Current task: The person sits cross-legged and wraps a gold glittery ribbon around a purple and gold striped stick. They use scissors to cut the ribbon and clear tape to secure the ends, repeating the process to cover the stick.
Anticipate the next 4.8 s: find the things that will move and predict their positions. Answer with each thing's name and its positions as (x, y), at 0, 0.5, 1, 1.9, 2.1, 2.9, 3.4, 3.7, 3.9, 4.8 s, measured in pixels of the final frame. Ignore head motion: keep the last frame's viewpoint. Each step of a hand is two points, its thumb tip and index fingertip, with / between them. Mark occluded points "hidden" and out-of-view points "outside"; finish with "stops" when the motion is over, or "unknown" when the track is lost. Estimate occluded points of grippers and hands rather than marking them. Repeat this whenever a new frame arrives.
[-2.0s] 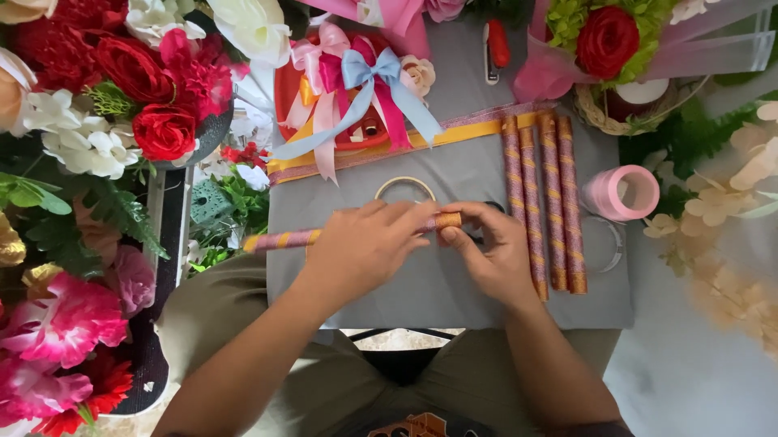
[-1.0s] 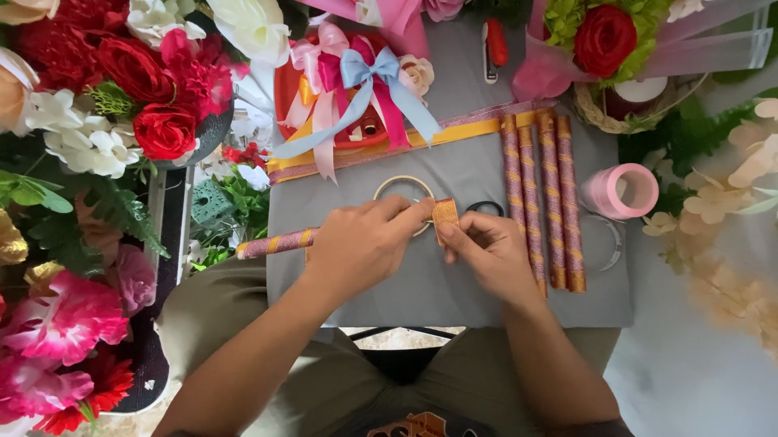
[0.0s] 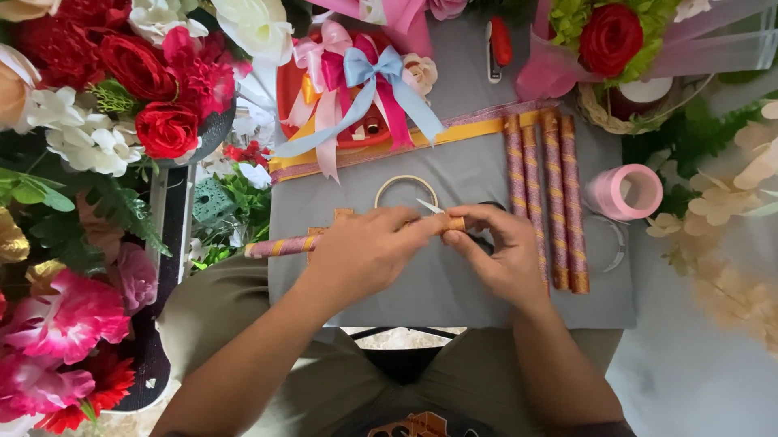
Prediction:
purple and gold striped stick: (355, 237) (346, 235) (352, 236) (350, 237) (351, 236) (341, 249) (330, 252) (322, 253) (306, 246) (317, 260)
black-handled scissors: (462, 215) (462, 215) (462, 215) (462, 215) (462, 215) (462, 215) (462, 215) (458, 240) (461, 234) (456, 198)
gold glitter ribbon piece: (455, 225) (449, 219) (451, 216) (449, 221) (453, 219) (438, 237) (432, 243) (419, 234) (404, 218) (418, 260)
left hand: (427, 241)/(441, 225) (413, 225)/(436, 213) (425, 227)/(442, 211) (426, 237)/(437, 211) (418, 230)/(441, 219) (423, 260)/(416, 212) (416, 250)/(396, 251) (406, 246)/(389, 243) (393, 232)/(378, 234) (405, 270)/(392, 262)
right hand: (444, 235)/(448, 212) (447, 230)/(444, 241) (445, 226)/(447, 249) (442, 228)/(440, 204) (446, 230)/(443, 207) (434, 239)/(432, 231) (430, 256)/(426, 237) (470, 227)/(470, 210) (471, 235)/(468, 219) (426, 240)/(414, 237)

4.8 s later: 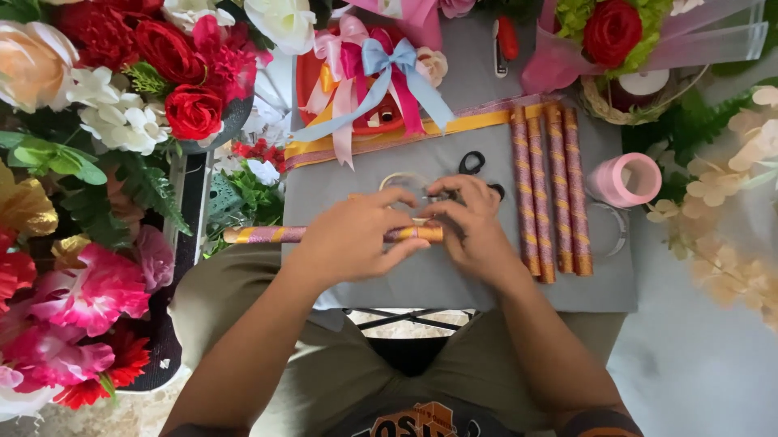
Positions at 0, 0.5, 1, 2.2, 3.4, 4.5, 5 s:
purple and gold striped stick: (334, 234) (330, 236) (381, 255) (372, 244) (375, 236) stops
black-handled scissors: (466, 177) (466, 177) (466, 177) (466, 177) (492, 196) (463, 221) (463, 216)
cream tape roll: (407, 198) (390, 196) (426, 220) (425, 208) (413, 197) stops
gold glitter ribbon piece: (430, 234) (419, 242) (449, 286) (447, 263) (411, 247) stops
left hand: (418, 243)/(405, 238) (410, 253)/(390, 252) (442, 290)/(422, 282) (438, 267)/(432, 263) (410, 252)/(414, 255) stops
right hand: (434, 223)/(424, 219) (440, 218)/(443, 182) (479, 214)/(458, 192) (482, 187)/(468, 175) (495, 204)/(510, 179) (446, 257)/(444, 198) (444, 251)/(448, 197)

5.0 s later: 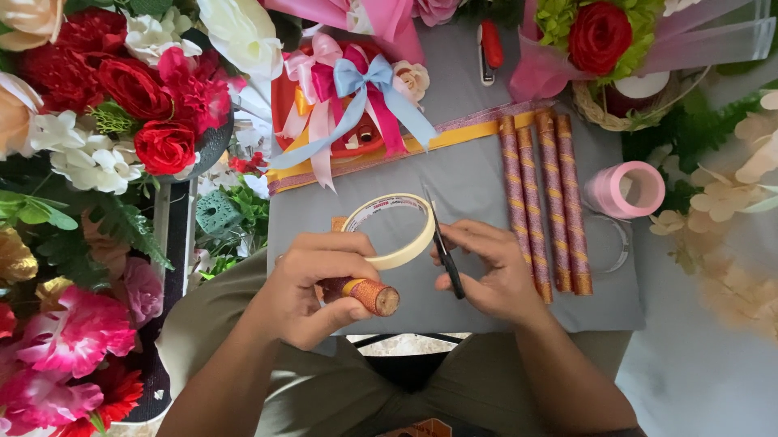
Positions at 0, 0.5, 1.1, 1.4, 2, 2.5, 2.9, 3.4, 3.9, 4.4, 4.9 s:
purple and gold striped stick: (344, 285) (345, 285) (339, 283) (325, 269) (347, 262) (353, 271) (336, 265) (302, 262) (304, 268) (316, 268) (328, 271)
black-handled scissors: (444, 246) (445, 240) (446, 237) (456, 222) (460, 221) (441, 235) (434, 246) (376, 254) (401, 277) stops
cream tape roll: (388, 231) (386, 229) (385, 227) (367, 211) (402, 213) (406, 223) stops
gold glitter ribbon piece: (378, 299) (380, 298) (385, 298) (391, 277) (441, 260) (446, 268) (433, 249) (391, 229) (381, 227) (389, 225) (405, 229)
left hand: (373, 308)/(382, 300) (372, 309)/(383, 298) (375, 312)/(388, 296) (382, 282)/(375, 278) (432, 274)/(414, 262) (441, 282)/(420, 269) (426, 261)/(409, 255) (381, 248)/(367, 247) (365, 239)/(361, 257) (375, 237)/(372, 257) (395, 243)/(388, 251)
right hand: (426, 283)/(429, 224) (426, 276)/(432, 223) (435, 265)/(442, 216) (449, 244)/(459, 198) (467, 239)/(474, 201) (461, 246)/(462, 210) (469, 255)/(463, 215) (430, 215)/(432, 206) (436, 212)/(439, 210) (424, 228)/(422, 231) (413, 248)/(413, 248)

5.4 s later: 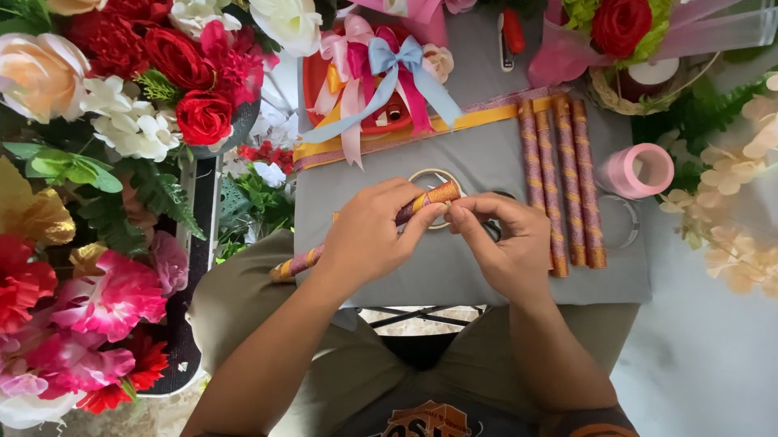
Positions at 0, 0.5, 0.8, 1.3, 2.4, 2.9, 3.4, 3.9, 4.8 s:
purple and gold striped stick: (368, 231) (367, 231) (366, 233) (369, 235) (365, 250) (363, 254) (365, 253) (369, 246) (356, 250)
gold glitter ribbon piece: (445, 193) (445, 197) (445, 199) (446, 201) (451, 227) (452, 232) (454, 230) (466, 226) (458, 231)
left hand: (437, 206)/(426, 213) (442, 212)/(426, 213) (444, 214)/(426, 215) (444, 215)/(427, 225) (443, 238)/(429, 244) (444, 241)/(424, 251) (446, 237)/(421, 258) (441, 244)/(467, 217) (436, 247)/(452, 235)
right hand: (450, 209)/(450, 211) (453, 215)/(451, 216) (455, 221)/(452, 215) (458, 234)/(457, 219) (461, 224)/(452, 210) (457, 230)/(452, 220) (454, 229)/(452, 226) (473, 217)/(467, 218) (461, 231)/(455, 225)

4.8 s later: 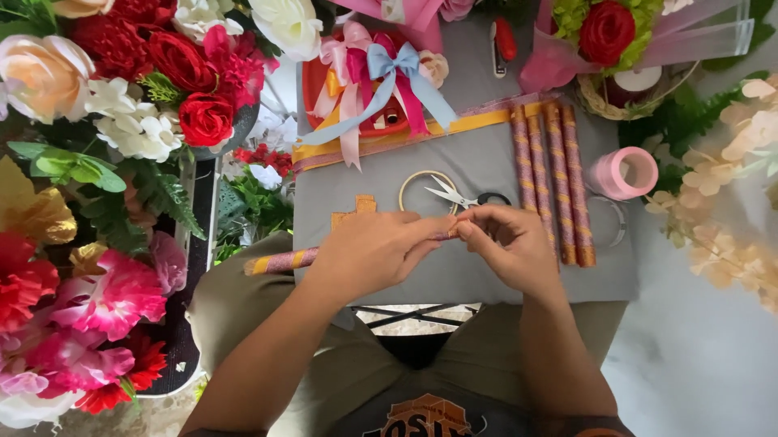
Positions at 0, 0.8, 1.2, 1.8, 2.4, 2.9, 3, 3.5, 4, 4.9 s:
purple and gold striped stick: (356, 246) (365, 248) (452, 186) (341, 193) (347, 214) (363, 188) (369, 197) (388, 206) (369, 204) (350, 192)
gold glitter ribbon piece: (455, 228) (464, 238) (548, 233) (376, 298) (295, 303) hidden hidden hidden (280, 252) hidden
gold glitter ribbon piece: hidden hidden hidden hidden (377, 248) (417, 210) (431, 210) (432, 222) (420, 218) (410, 225)
left hand: (434, 243)/(449, 232) (438, 252)/(465, 228) (373, 179)/(336, 145) (307, 125)/(334, 114) (369, 158)/(393, 160) (387, 184)/(397, 177) (412, 212)/(411, 202) (430, 216)/(423, 221) (412, 199)/(410, 175) (377, 204)/(366, 202)
right hand: (458, 228)/(452, 223) (462, 238)/(453, 229) (558, 231)/(538, 225) (420, 275)/(420, 243) (384, 237)/(387, 234) (432, 206)/(432, 199) (445, 201)/(443, 199) (426, 238)/(425, 215) (462, 186)/(462, 185) (431, 231)/(430, 233)

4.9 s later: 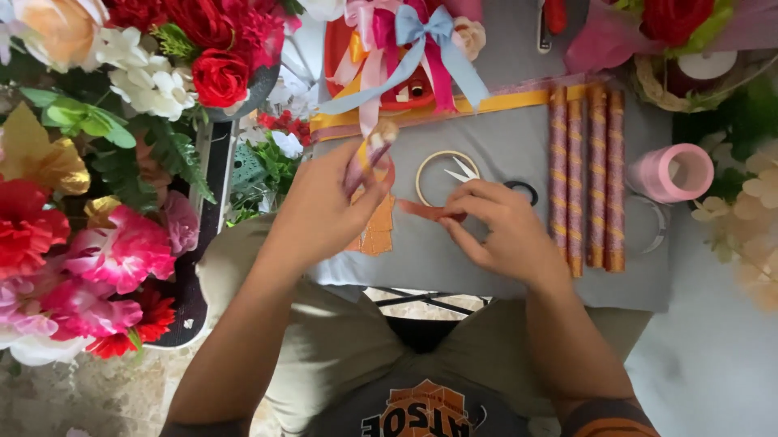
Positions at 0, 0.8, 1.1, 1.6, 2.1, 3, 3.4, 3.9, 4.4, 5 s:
purple and gold striped stick: (357, 170) (358, 200) (351, 196) (342, 204) (378, 250) (379, 264) (366, 258) (335, 266) (341, 271) (340, 274)
black-handled scissors: (494, 191) (494, 191) (494, 191) (494, 191) (494, 191) (494, 191) (494, 191) (484, 192) (503, 181) (495, 166)
gold glitter ribbon piece: hidden hidden hidden hidden (273, 302) (246, 294) (223, 280) (213, 279) (224, 276) (227, 277)
gold glitter ribbon piece: (421, 210) (388, 239) (373, 205) (380, 194) (488, 243) (504, 249) (496, 243) (456, 255) (461, 269) (460, 273)
left hand: (386, 185)/(374, 181) (365, 216)/(357, 212) (365, 215)/(350, 212) (373, 206)/(348, 208) (460, 229)/(445, 223) (490, 256)/(458, 258) (477, 254)/(454, 252) (445, 265)/(426, 258) (448, 277)/(429, 271) (448, 281)/(430, 272)
right hand: (443, 219)/(442, 220) (407, 239)/(415, 238) (379, 213)/(390, 212) (390, 198)/(387, 197) (486, 235)/(478, 237) (499, 249)/(496, 269) (503, 249)/(494, 241) (486, 206)/(488, 187) (500, 185)/(508, 182) (456, 212)/(460, 210)

